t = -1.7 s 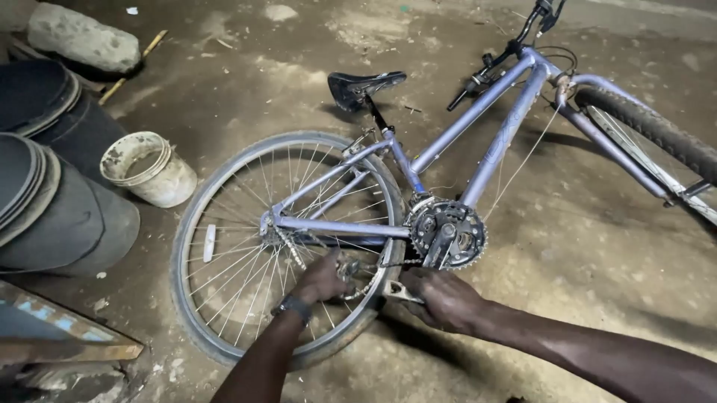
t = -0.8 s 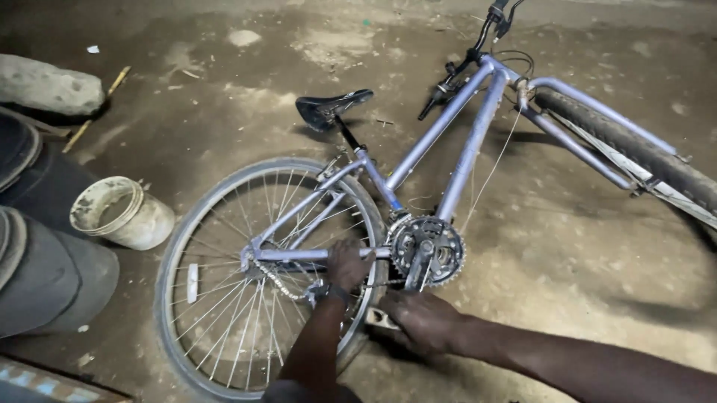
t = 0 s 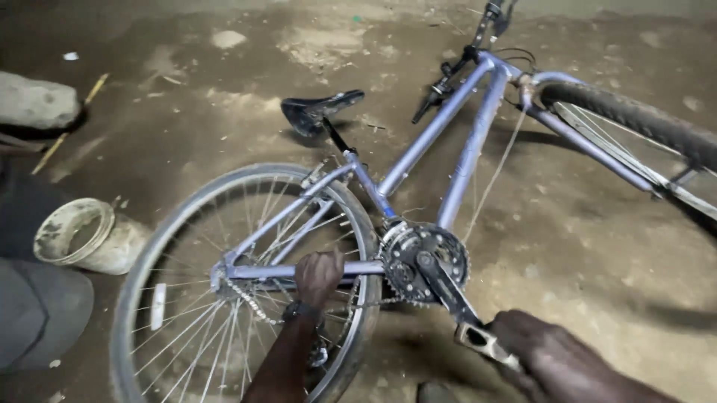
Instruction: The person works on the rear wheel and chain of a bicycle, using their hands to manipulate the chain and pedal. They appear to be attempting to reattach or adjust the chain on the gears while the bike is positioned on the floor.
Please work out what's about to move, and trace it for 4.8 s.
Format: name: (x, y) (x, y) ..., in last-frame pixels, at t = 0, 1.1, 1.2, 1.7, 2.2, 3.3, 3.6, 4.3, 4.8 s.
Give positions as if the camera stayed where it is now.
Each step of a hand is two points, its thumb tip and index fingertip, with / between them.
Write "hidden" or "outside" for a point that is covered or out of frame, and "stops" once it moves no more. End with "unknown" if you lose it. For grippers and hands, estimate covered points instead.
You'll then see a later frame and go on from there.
lavender bicycle: (381, 196) (363, 202) (365, 208) (352, 210) (350, 212) (357, 208) (359, 205) (346, 224) (336, 230)
metal bicycle pedal: (488, 345) (496, 204) (475, 215) outside stops
bicycle chain: (367, 305) (367, 305) (367, 305) (322, 325) (330, 323) (381, 330) (383, 338) (371, 340) (323, 349)
left hand: (338, 248)/(337, 271) (318, 276)/(325, 262) (319, 269)/(319, 270) (309, 281)/(316, 271) (305, 290)/(308, 274) (334, 288)/(316, 276) (330, 287)/(316, 270) (325, 305)/(305, 295) (301, 309)/(300, 294)
right hand: (489, 362)/(492, 359) (488, 212)/(510, 176) (458, 219)/(455, 176) (328, 333)/(313, 329) (329, 336)/(327, 335) (360, 344)/(361, 330) (358, 331)/(357, 316) (360, 370)/(361, 366) (307, 374)/(314, 366)

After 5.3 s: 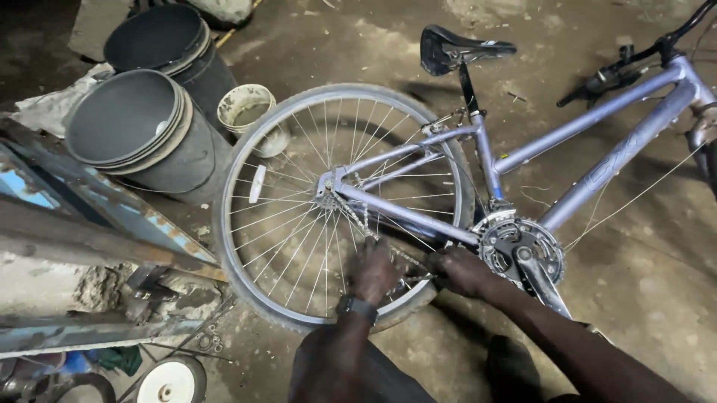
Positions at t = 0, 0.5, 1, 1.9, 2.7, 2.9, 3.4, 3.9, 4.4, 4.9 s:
lavender bicycle: (493, 171) (490, 172) (500, 173) (498, 169) (500, 169) (503, 168) (500, 166) (501, 165) (506, 169) (524, 170)
bicycle chain: (417, 269) (430, 276) (363, 229) (443, 270) (444, 268) (450, 277) (434, 287) (436, 274) (446, 276) (460, 276)
left hand: (399, 259)/(387, 247) (404, 266)/(386, 239) (438, 277)/(444, 270) (436, 276)/(441, 269) (440, 263)/(439, 260) (442, 272)/(442, 267) (414, 269)/(413, 249) (426, 265)/(415, 237) (424, 268)/(434, 261) (450, 280)/(452, 255)
right hand: (431, 282)/(429, 272) (458, 254)/(453, 252) (451, 275)/(449, 283) (459, 271)/(452, 265) (457, 269)/(450, 267) (439, 277)/(431, 273) (455, 266)/(439, 271) (460, 250)/(445, 255) (460, 276)/(450, 263) (456, 282)/(444, 272)

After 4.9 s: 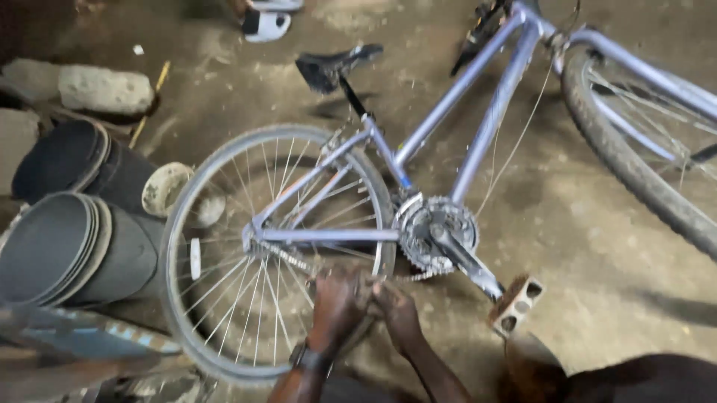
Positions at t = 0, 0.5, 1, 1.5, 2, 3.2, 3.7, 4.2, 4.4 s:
bicycle chain: (379, 280) (360, 275) (365, 273) (361, 274) (359, 275) (356, 277) (358, 276) (364, 277) (370, 282)
left hand: (369, 288)/(362, 265) (363, 299)/(351, 270) (366, 281)/(367, 274) (361, 281)/(367, 280) (360, 280)/(366, 282) (356, 283)/(363, 281) (358, 285)/(362, 291) (365, 282)/(369, 294) (369, 290)/(369, 297)
right hand: (375, 288)/(368, 281) (363, 291)/(364, 286) (363, 296)/(354, 298) (363, 292)/(357, 301) (361, 286)/(363, 305) (359, 290)/(356, 290) (361, 286)/(362, 306) (363, 290)/(373, 313) (374, 287)/(376, 302)

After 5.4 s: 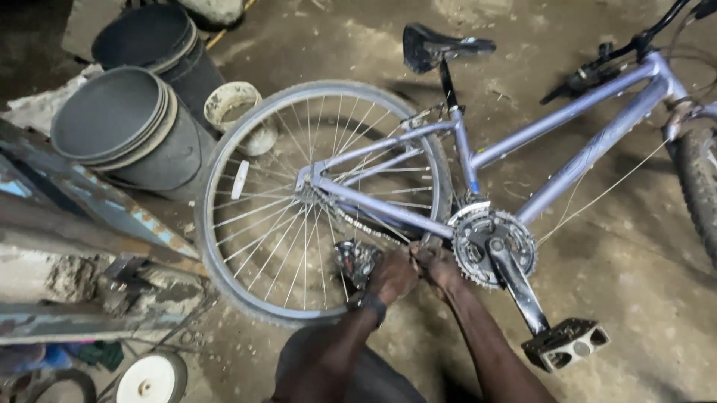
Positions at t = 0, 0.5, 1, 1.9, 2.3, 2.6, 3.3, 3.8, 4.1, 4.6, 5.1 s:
bicycle chain: (410, 246) (400, 251) (406, 244) (404, 246) (407, 264) (406, 264) (410, 268) (430, 259) (442, 255) (424, 261) (430, 269)
left hand: (409, 266)/(405, 263) (376, 256)/(385, 254) (414, 274)/(405, 279) (420, 268)/(402, 281) (405, 276)/(394, 285) (402, 269)/(390, 271) (411, 271)/(401, 267) (425, 264)/(427, 254) (430, 268)/(435, 253) (417, 273)/(410, 282) (420, 274)/(417, 266)
right hand: (412, 249)/(412, 250) (417, 243)/(420, 238) (420, 228)/(414, 233) (419, 228)/(409, 232) (423, 230)/(415, 230) (423, 231)/(418, 236) (423, 252)/(413, 250) (430, 264)/(425, 270) (448, 267)/(438, 276) (422, 265)/(415, 280) (442, 270)/(439, 265)

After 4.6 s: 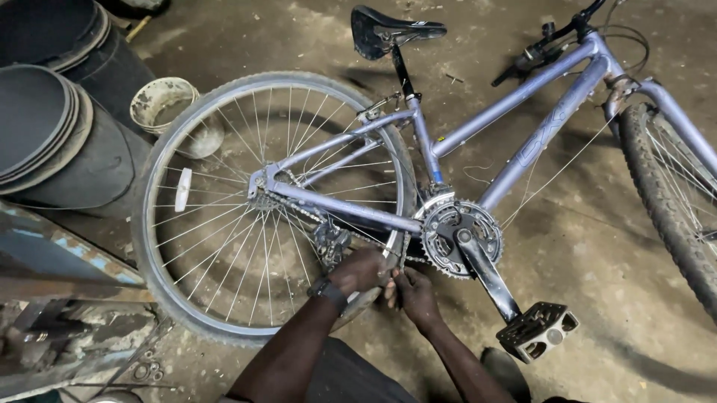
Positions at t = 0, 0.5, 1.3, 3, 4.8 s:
bicycle chain: (397, 264) (403, 272) (418, 289) (450, 308) (452, 295)
left hand: (390, 278)/(384, 287) (394, 279)/(390, 270) (394, 268)/(387, 269) (435, 304)/(427, 309) (442, 261)/(440, 260)
right hand: (395, 270)/(389, 286) (416, 272)/(412, 267) (440, 289)/(436, 288) (471, 315)/(455, 301) (500, 271)/(481, 291)

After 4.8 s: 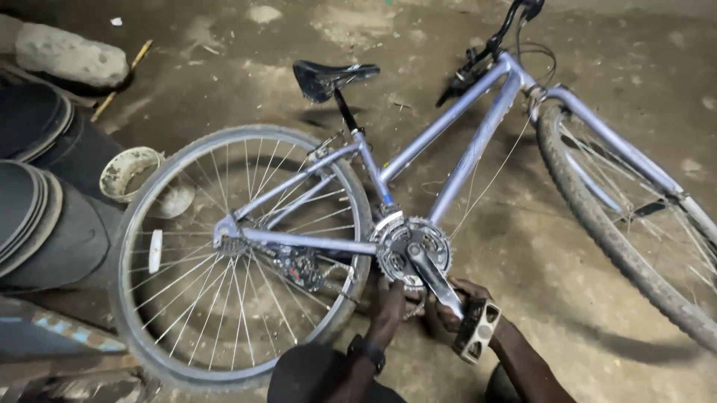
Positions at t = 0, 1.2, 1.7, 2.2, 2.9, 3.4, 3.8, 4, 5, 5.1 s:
lavender bicycle: (381, 179) (389, 162) (377, 167) (367, 176) (359, 186) (359, 182) (363, 180) (362, 175) (360, 182) (360, 182)
metal bicycle pedal: (477, 330) hidden hidden (374, 307) (352, 321) (359, 312) (319, 288) (299, 245) (311, 272) (311, 272)
bicycle chain: (412, 308) hidden hidden (332, 286) (393, 309) (320, 289) (359, 311) (351, 306) (310, 298) (311, 298)
right hand: (449, 278)/(434, 300) (395, 258)/(410, 268) unknown

